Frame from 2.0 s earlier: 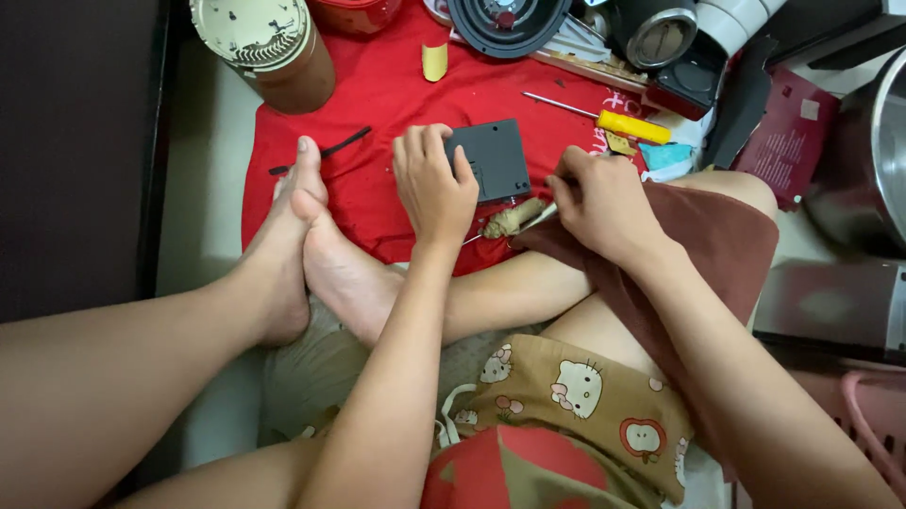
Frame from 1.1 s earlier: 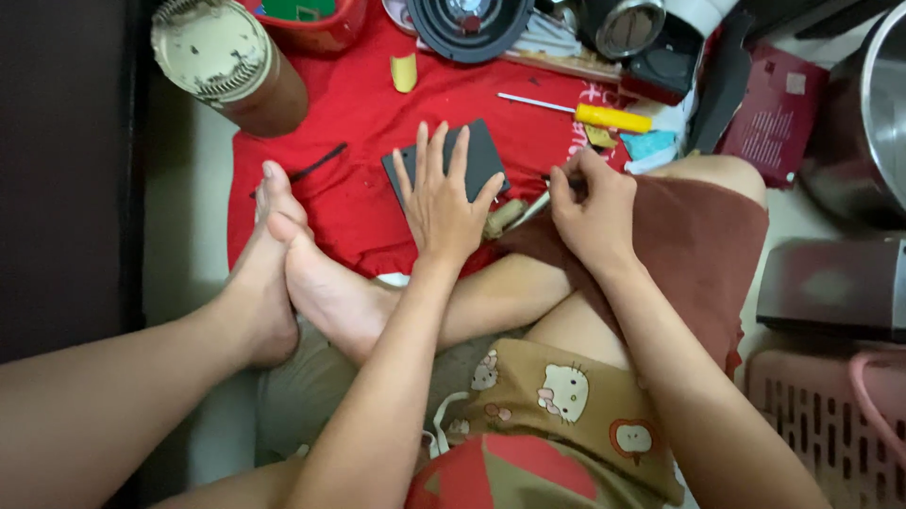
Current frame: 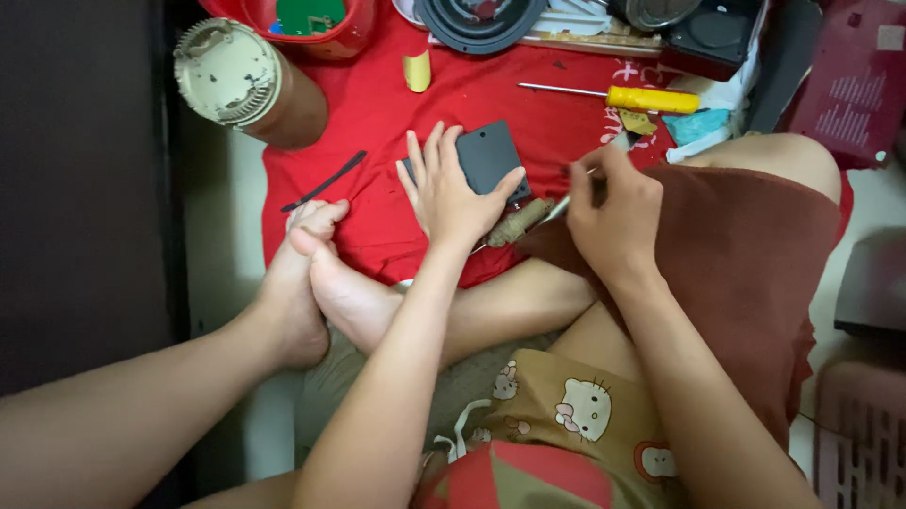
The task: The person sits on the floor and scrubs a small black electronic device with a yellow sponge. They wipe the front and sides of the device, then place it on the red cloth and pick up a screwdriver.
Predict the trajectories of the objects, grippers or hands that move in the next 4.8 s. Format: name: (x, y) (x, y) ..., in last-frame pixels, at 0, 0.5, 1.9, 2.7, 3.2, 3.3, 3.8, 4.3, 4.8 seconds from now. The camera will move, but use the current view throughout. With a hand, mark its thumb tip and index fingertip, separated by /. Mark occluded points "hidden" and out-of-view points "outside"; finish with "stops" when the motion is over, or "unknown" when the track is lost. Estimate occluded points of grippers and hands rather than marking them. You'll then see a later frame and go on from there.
small black portable speaker: (471, 170) (492, 179) (562, 211) (550, 182) (560, 181) (560, 180) (562, 182) (558, 182) (555, 188)
small black-handled screwdriver: (595, 178) (604, 161) hidden hidden hidden hidden hidden hidden hidden
left hand: (522, 176)/(461, 130) (530, 205)/(481, 150) (595, 256)/(560, 179) (537, 142)/(542, 203) (501, 124)/(528, 187) (501, 127)/(529, 187) (500, 135)/(539, 179) (502, 133)/(540, 182) (470, 136)/(546, 148)
right hand: (576, 172)/(577, 169) (557, 190)/(575, 147) (601, 190)/(584, 179) (595, 167)/(573, 182) (596, 178)/(563, 188) (600, 178)/(566, 182) (596, 188)/(568, 173) (596, 182)/(566, 168) (658, 159)/(593, 144)

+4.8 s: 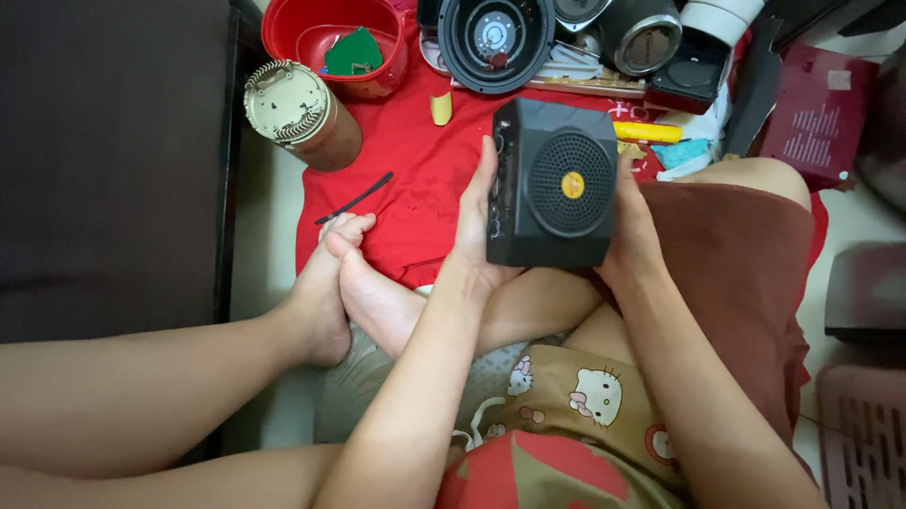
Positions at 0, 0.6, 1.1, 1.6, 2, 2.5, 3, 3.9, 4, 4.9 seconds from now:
small black portable speaker: (552, 184) (507, 174) (509, 159) (449, 174) (469, 199) (466, 199) (461, 196) (536, 119) (546, 121) (522, 144)
small black-handled screwdriver: hidden (574, 171) (580, 200) (574, 179) (548, 211) (518, 215) hidden hidden hidden (637, 176)
left hand: (481, 141)/(543, 152) (444, 141)/(526, 134) (473, 150)/(513, 134) (475, 225)/(417, 161) (479, 249)/(446, 171) (466, 239)/(445, 169) (462, 231)/(443, 167) (555, 182)/(490, 84) (568, 182)/(499, 85) (518, 194)/(493, 111)
right hand: (633, 153)/(582, 150) (578, 167)/(575, 180) (586, 166)/(574, 180) (579, 176)/(577, 164) (528, 202)/(528, 200) (511, 223)/(519, 216) (505, 211)/(513, 203) (578, 154)/(568, 139) (588, 152)/(580, 139) (623, 175)/(612, 165)

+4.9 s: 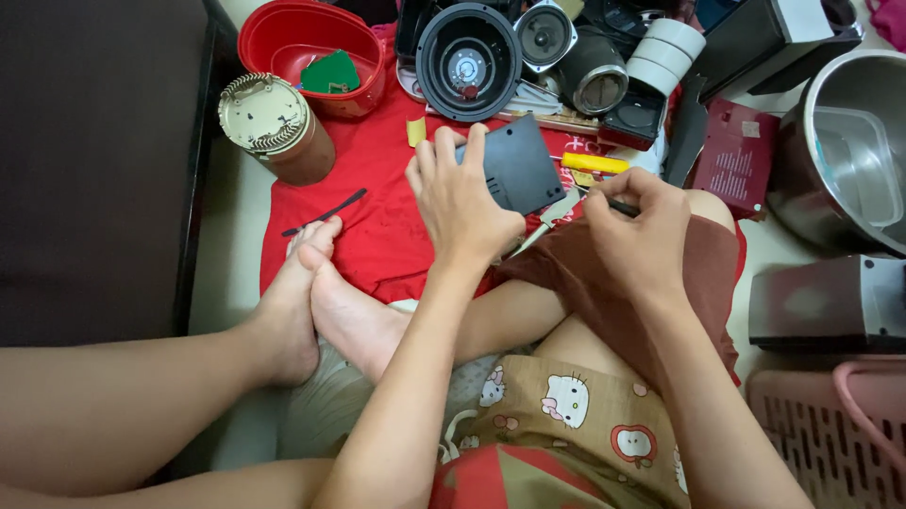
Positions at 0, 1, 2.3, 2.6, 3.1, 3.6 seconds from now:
small black portable speaker: (510, 168) (419, 206) stops
left hand: (505, 214)/(484, 136) (418, 237)/(399, 182) stops
right hand: (600, 201)/(591, 192) (463, 221)/(479, 216) (449, 212)/(465, 211) (464, 197)/(482, 205) (459, 210)/(460, 207) (456, 212)/(468, 202)

